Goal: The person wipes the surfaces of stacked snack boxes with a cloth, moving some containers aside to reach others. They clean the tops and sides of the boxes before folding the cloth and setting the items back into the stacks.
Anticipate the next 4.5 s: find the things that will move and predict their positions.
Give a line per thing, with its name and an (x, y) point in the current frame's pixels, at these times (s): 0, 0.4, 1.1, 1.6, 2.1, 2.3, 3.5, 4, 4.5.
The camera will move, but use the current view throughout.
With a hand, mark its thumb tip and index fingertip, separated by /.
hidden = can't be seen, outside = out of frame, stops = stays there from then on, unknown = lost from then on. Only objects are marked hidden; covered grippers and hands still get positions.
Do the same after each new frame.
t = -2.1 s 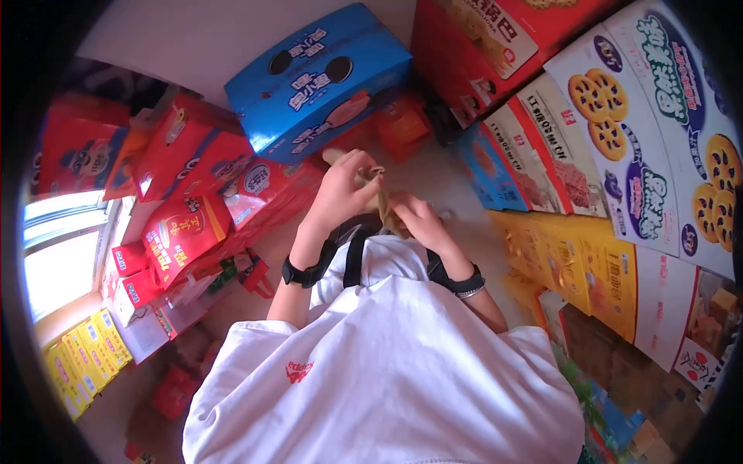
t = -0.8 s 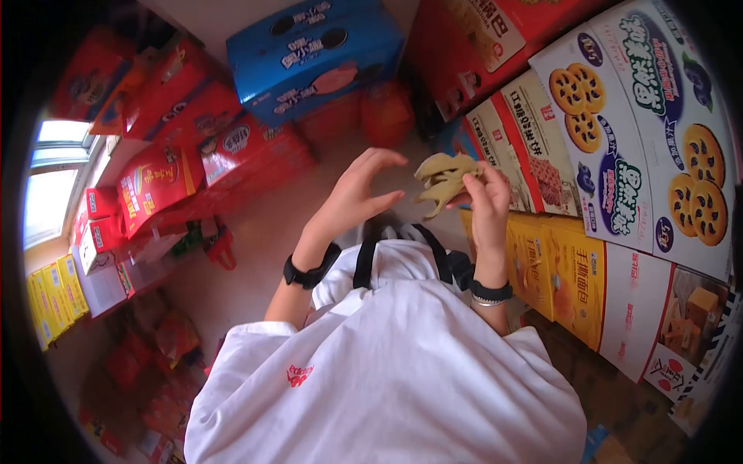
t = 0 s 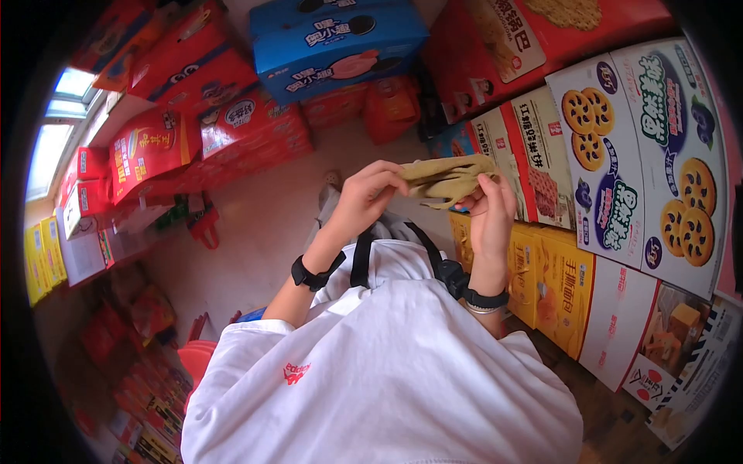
olive-green cleaning cloth: (446, 180) (458, 180) (475, 190) (474, 187) (471, 179) (477, 178) (339, 33) outside (300, 36)
left hand: (393, 190)/(404, 181) (422, 206)/(430, 185) (445, 212)/(449, 196) (439, 201)/(439, 191) (419, 188)/(424, 182) (425, 191)/(431, 182) (275, 21)/(290, 5) outside (267, 73)/(272, 67)
right hand: (486, 174)/(476, 165) (492, 179)/(482, 172) (504, 186)/(497, 181) (512, 186)/(507, 184) (510, 183)/(506, 187) (517, 185)/(513, 185) (420, 41)/(423, 32) outside (353, 58)/(351, 55)

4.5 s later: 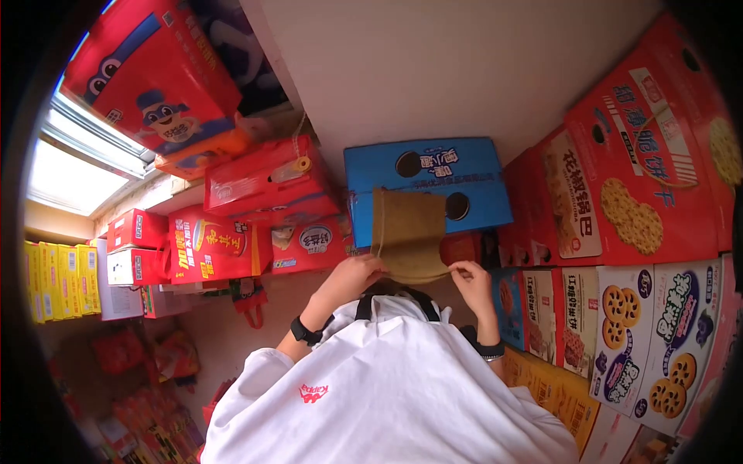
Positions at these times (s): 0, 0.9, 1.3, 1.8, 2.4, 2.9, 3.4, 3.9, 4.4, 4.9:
olive-green cleaning cloth: (410, 235) (430, 209) (415, 205) (416, 215) (425, 227) (453, 239) (448, 182) (425, 218) (401, 176) (407, 222)
left hand: (380, 276)/(384, 270) (396, 167)/(410, 138) (372, 181)/(381, 156) (357, 186)/(362, 164) (362, 201)/(368, 187) (376, 161)/(386, 145) (388, 175)/(397, 163) (356, 133)/(364, 119) (365, 221)/(370, 212) (375, 209)/(378, 202)
right hand: (455, 271)/(453, 266) (527, 208)/(511, 198) (490, 206)/(491, 186) (507, 205)/(505, 193) (527, 212)/(525, 203) (556, 213)/(555, 208) (515, 201)/(513, 173) (518, 165)/(514, 146) (474, 210)/(471, 203) (450, 220)/(448, 216)

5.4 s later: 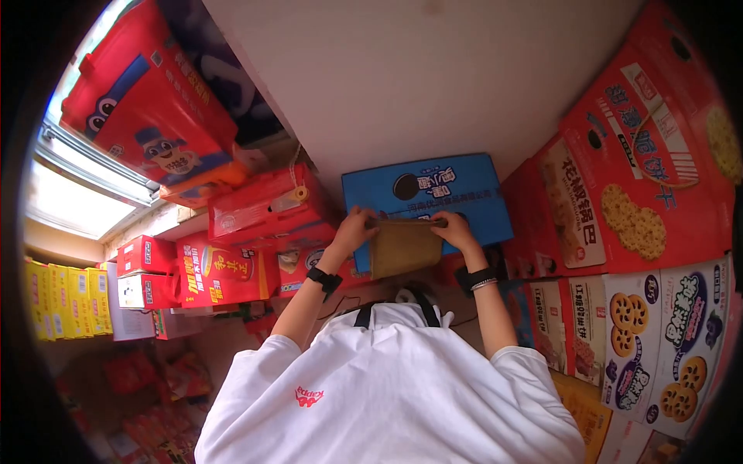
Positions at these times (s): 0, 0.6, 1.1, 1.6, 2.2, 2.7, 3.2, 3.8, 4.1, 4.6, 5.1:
olive-green cleaning cloth: (405, 246) (413, 198) (414, 250) (413, 228) (428, 182) (428, 182) (398, 233) (489, 224) (438, 217) (464, 179) (367, 208)
left hand: (375, 228)/(373, 218) (369, 210)/(368, 199) (381, 269)/(381, 260) (406, 242)/(403, 223) (425, 209)/(422, 181) (423, 211)/(422, 180) (395, 268)/(391, 239) (374, 245)/(361, 222) (368, 245)/(357, 223) (365, 247)/(362, 225) (362, 247)/(346, 227)
right hand: (432, 227)/(434, 220) (454, 217)/(456, 207) (449, 267)/(449, 261) (426, 238)/(429, 220) (419, 200)/(429, 181) (417, 199)/(428, 180) (390, 261)/(399, 237) (490, 231)/(503, 221) (418, 231)/(436, 210) (455, 189)/(466, 169) (364, 235)/(353, 216)

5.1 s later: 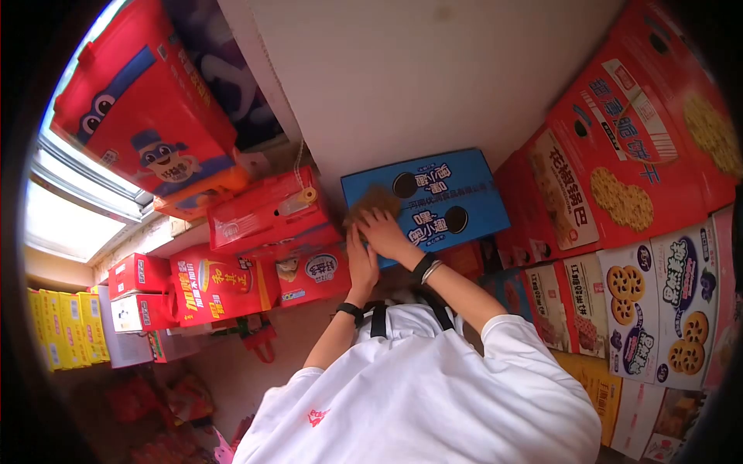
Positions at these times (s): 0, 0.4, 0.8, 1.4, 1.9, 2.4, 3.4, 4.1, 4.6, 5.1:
olive-green cleaning cloth: (373, 206) (416, 240) (460, 311) (431, 393) (457, 352) (687, 360) (675, 369) (637, 308) (602, 274) (633, 266)
left hand: (372, 245)/(354, 226) (372, 250)/(365, 232) (369, 264)/(363, 244) (438, 393)/(454, 378) (453, 345)/(448, 333) (519, 296)/(523, 288) (552, 355)/(554, 354) (561, 371)/(563, 367) (557, 346)/(558, 338) (600, 321)/(598, 304)
right hand: (371, 233)/(359, 215) (423, 258)/(412, 241) (473, 308)/(471, 299) (454, 378)/(444, 368) (465, 349)/(466, 340) (678, 352)/(683, 358) (666, 376)/(671, 371) (625, 314)/(635, 302) (597, 284)/(597, 271) (626, 278)/(629, 260)

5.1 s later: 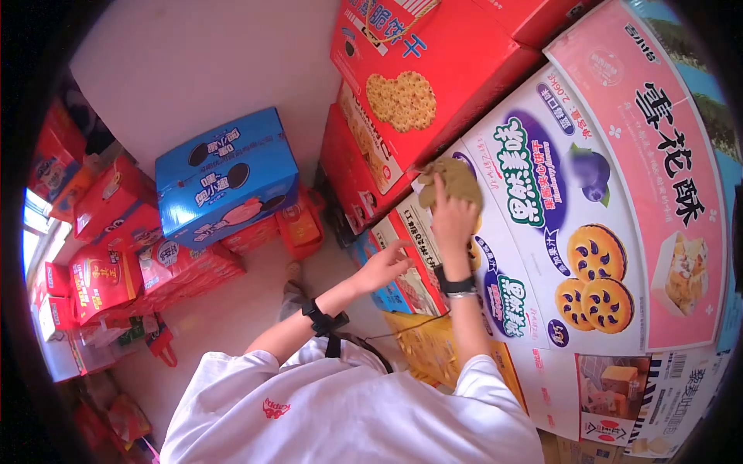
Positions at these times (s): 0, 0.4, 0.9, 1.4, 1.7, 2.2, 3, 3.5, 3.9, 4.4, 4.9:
olive-green cleaning cloth: (450, 184) (454, 252) (480, 374) (409, 344) (393, 335) (387, 346) (347, 336) (336, 329) (344, 335) (370, 331) (392, 290)
left hand: (411, 266)/(411, 244) (387, 291)/(391, 284) (393, 337)/(397, 333) (386, 338)/(383, 321) (376, 344)/(376, 333) (380, 356)/(377, 341) (337, 344)/(330, 335) (321, 312)/(327, 311) (342, 338)/(341, 339) (358, 329)/(353, 332) (383, 270)/(384, 269)
right hand: (445, 204)/(440, 177) (449, 267)/(445, 244) (483, 377)/(491, 362) (423, 330)/(419, 326) (406, 337)/(402, 329) (395, 355)/(398, 342) (351, 343)/(357, 328) (355, 326)/(351, 323) (345, 341)/(345, 325) (394, 336)/(385, 329) (414, 300)/(404, 293)

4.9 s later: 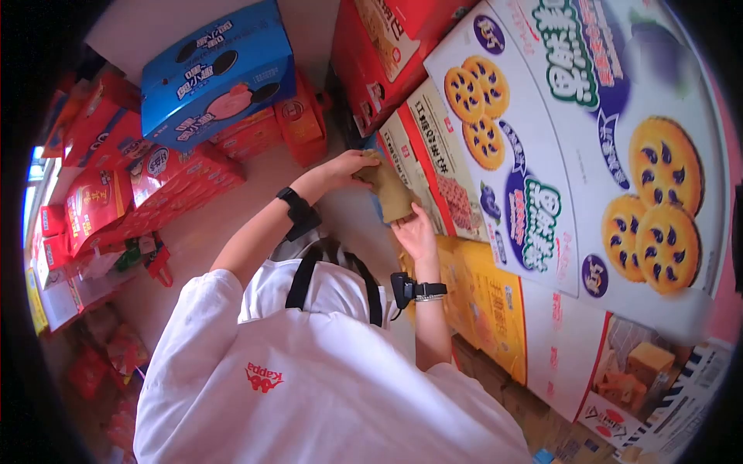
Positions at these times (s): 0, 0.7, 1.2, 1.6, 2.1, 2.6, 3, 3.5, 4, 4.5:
olive-green cleaning cloth: (389, 188) (403, 140) (436, 132) (438, 186) (461, 206) (430, 202) (420, 203) (408, 176) stops
left hand: (380, 160)/(382, 161) (400, 118)/(394, 113) (436, 107)/(434, 108) (433, 158)/(432, 159) (462, 176)/(455, 177) (426, 184)/(424, 183) (406, 188)/(402, 184) (413, 157)/(405, 160) (418, 155)/(406, 158) (408, 163)/(402, 163)
right hand: (415, 204)/(404, 194) (418, 153)/(411, 153) (455, 162)/(459, 159) (453, 206)/(455, 206) (481, 234)/(484, 232) (441, 226)/(435, 235) (435, 225)/(430, 232) (421, 193)/(419, 197) (425, 184)/(421, 189) (420, 195)/(419, 199)

